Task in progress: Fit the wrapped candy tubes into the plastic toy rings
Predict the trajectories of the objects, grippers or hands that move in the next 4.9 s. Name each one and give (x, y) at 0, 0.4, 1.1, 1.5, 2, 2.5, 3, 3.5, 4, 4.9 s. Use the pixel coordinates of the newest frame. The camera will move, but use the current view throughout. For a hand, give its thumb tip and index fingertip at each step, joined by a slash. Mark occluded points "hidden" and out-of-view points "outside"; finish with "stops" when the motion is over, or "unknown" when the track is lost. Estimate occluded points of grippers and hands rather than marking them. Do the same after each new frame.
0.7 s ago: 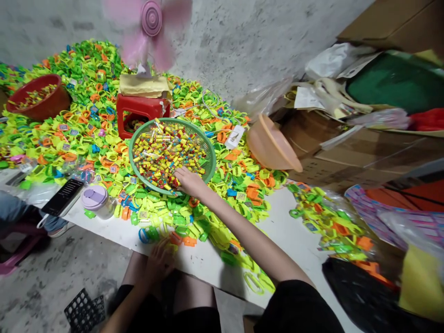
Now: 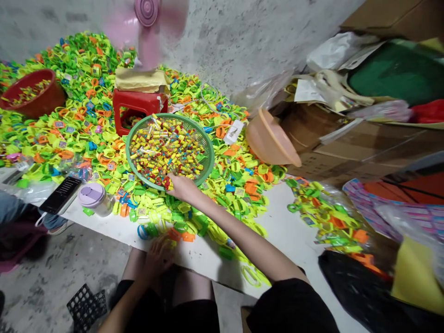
bunch of wrapped candy tubes: (168, 182) (187, 221) (206, 257) (231, 306) (235, 310) (220, 297) (221, 292) (222, 292) (222, 291) (208, 308)
yellow toy ring: hidden (171, 243) (178, 261) (186, 281) (181, 277) (183, 282) (183, 270) (185, 269) (190, 274) hidden
left hand: (171, 255)/(170, 241) (173, 253)/(168, 238) (192, 271)/(183, 250) (203, 301)/(189, 276) (193, 296)/(181, 271) (198, 302)/(191, 282) (197, 286)/(186, 266) (200, 285)/(187, 266) (200, 287)/(200, 275) (196, 301)/(192, 305)
right hand: (168, 192)/(166, 180) (189, 227)/(180, 216) (204, 262)/(198, 251) (224, 302)/(211, 279) (218, 309)/(212, 286) (213, 306)/(207, 284) (213, 299)/(207, 279) (212, 300)/(209, 285) (218, 302)/(211, 287) (211, 313)/(203, 303)

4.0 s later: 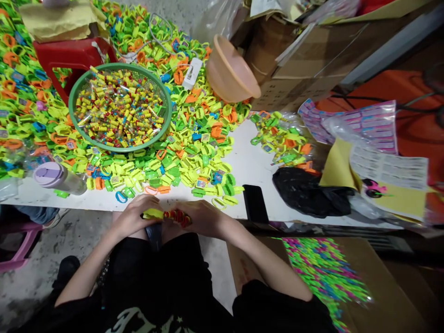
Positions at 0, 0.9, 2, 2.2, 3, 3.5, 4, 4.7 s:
bunch of wrapped candy tubes: (180, 217) (177, 234) (227, 211) (221, 206) (235, 205) (226, 208) (219, 208) (221, 214)
green toy ring: hidden hidden (200, 195) (197, 195) (206, 198) (201, 198) (199, 198) (205, 206)
left hand: (162, 220)/(162, 212) (168, 233)/(166, 236) (205, 198)/(199, 196) (205, 198)/(197, 196) (214, 206)/(216, 187) (207, 205)/(211, 186) (205, 204)/(209, 186) (213, 216)/(207, 207)
right hand: (177, 225)/(172, 217) (180, 236)/(174, 232) (222, 213)/(223, 207) (217, 207)/(218, 202) (224, 204)/(224, 197) (224, 206)/(218, 197) (218, 206)/(213, 198) (219, 216)/(215, 211)

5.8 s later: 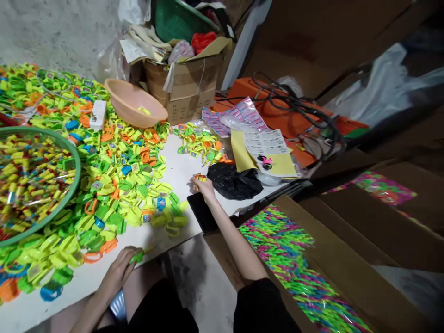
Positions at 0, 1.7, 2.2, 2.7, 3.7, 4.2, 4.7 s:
bunch of wrapped candy tubes: (201, 179) (204, 154) (194, 143) (182, 150) (129, 286) (108, 277) (118, 316)
green toy ring: (137, 257) hidden hidden (132, 251) hidden hidden (116, 268)
yellow toy ring with candy tube: hidden hidden hidden (177, 144) (95, 276) (82, 305) outside
right hand: (190, 177)/(193, 177) (199, 153)/(203, 151) (187, 140)/(189, 141) (173, 150)/(174, 146) (111, 309)/(101, 281) (88, 302)/(89, 273) outside/(95, 319)

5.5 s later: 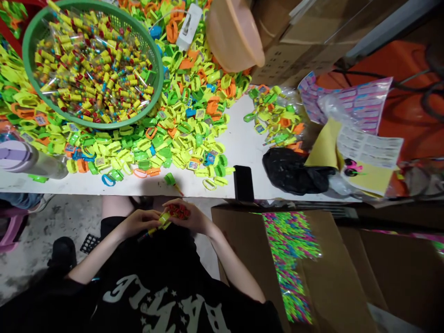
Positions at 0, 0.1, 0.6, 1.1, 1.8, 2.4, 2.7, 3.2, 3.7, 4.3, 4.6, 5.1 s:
bunch of wrapped candy tubes: (178, 211) (179, 212) (180, 208) (183, 203) (183, 203) (181, 204) (179, 205) (179, 204) (195, 199) (250, 174) (229, 181) (241, 184)
green toy ring: (170, 179) (170, 179) (170, 179) (170, 179) (170, 179) (170, 179) (170, 179) (170, 179) (170, 179) (170, 179) (169, 175) (176, 191)
yellow toy ring with candy tube: (164, 220) (166, 220) (167, 217) (171, 214) (169, 213) (169, 216) (167, 217) (169, 219) (190, 211) hidden hidden hidden
left hand: (162, 225)/(164, 226) (163, 226)/(165, 227) (165, 221)/(167, 223) (169, 220)/(169, 221) (170, 221)/(167, 223) (166, 224)/(166, 225) (164, 224)/(164, 226) (167, 226)/(168, 226) (165, 218)/(169, 210) (168, 187)/(169, 181) (170, 179)/(175, 174) (177, 191)/(172, 191)
right hand: (168, 220)/(163, 207) (169, 221)/(164, 209) (170, 218)/(166, 204) (172, 211)/(170, 199) (170, 212)/(168, 199) (169, 215)/(168, 202) (166, 216)/(165, 203) (167, 215)/(165, 202) (190, 206)/(186, 196) (238, 174)/(243, 168) (228, 185)/(226, 176) (241, 189)/(239, 175)

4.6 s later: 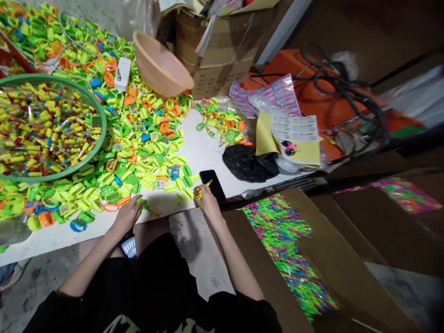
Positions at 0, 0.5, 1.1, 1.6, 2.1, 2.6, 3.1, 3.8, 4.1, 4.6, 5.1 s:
bunch of wrapped candy tubes: (199, 193) (209, 193) (205, 187) (230, 155) (212, 182) (207, 193) (188, 196) (173, 204) (145, 225) (147, 226) (144, 226)
green toy ring: (142, 203) (150, 218) (200, 166) hidden hidden hidden hidden hidden hidden hidden hidden
yellow toy ring: hidden (186, 192) (186, 192) (186, 192) (189, 192) (177, 199) (169, 194) (139, 210) (132, 208) (116, 216) (113, 233)
left hand: (142, 208)/(147, 201) (150, 218)/(147, 220) (207, 173)/(200, 172) (182, 182)/(185, 178) (181, 202)/(187, 197) (171, 204)/(170, 201) (168, 210)/(168, 205) (147, 209)/(149, 208) (129, 212)/(137, 209) (122, 222)/(125, 217) (121, 235)/(123, 229)
right hand: (199, 197)/(196, 189) (210, 198)/(204, 186) (208, 187)/(202, 178) (233, 160)/(227, 150) (209, 175)/(208, 173) (197, 192)/(201, 187) (180, 196)/(183, 193) (164, 205)/(166, 201) (135, 231)/(137, 218) (135, 233)/(136, 221) (138, 229)/(126, 222)

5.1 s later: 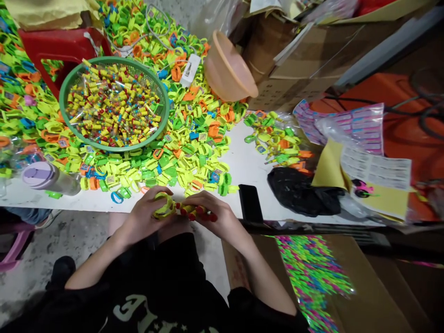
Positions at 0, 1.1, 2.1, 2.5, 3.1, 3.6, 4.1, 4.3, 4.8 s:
bunch of wrapped candy tubes: (198, 213) (195, 198) (214, 226) (282, 189) (199, 203) (196, 205) (192, 206) (190, 207) (186, 210)
yellow toy ring: (165, 210) (170, 200) (190, 235) hidden hidden hidden hidden hidden hidden
yellow toy ring: (161, 198) (166, 190) (161, 198) (153, 188) (172, 201) (172, 200) (175, 202) (173, 203) (170, 206)
left hand: (175, 214)/(175, 209) (174, 207)/(175, 196) (170, 207)/(168, 202) (164, 190)/(157, 187) (183, 204)/(178, 197) (180, 200)/(177, 191) (179, 203)/(179, 195) (178, 203)/(177, 196) (175, 208)/(174, 201)
right hand: (191, 214)/(181, 204) (184, 205)/(189, 208) (211, 229)/(209, 230) (270, 185)/(271, 181) (191, 204)/(186, 196) (186, 204)/(184, 198) (186, 205)/(182, 202) (184, 206)/(181, 202) (180, 210)/(179, 207)

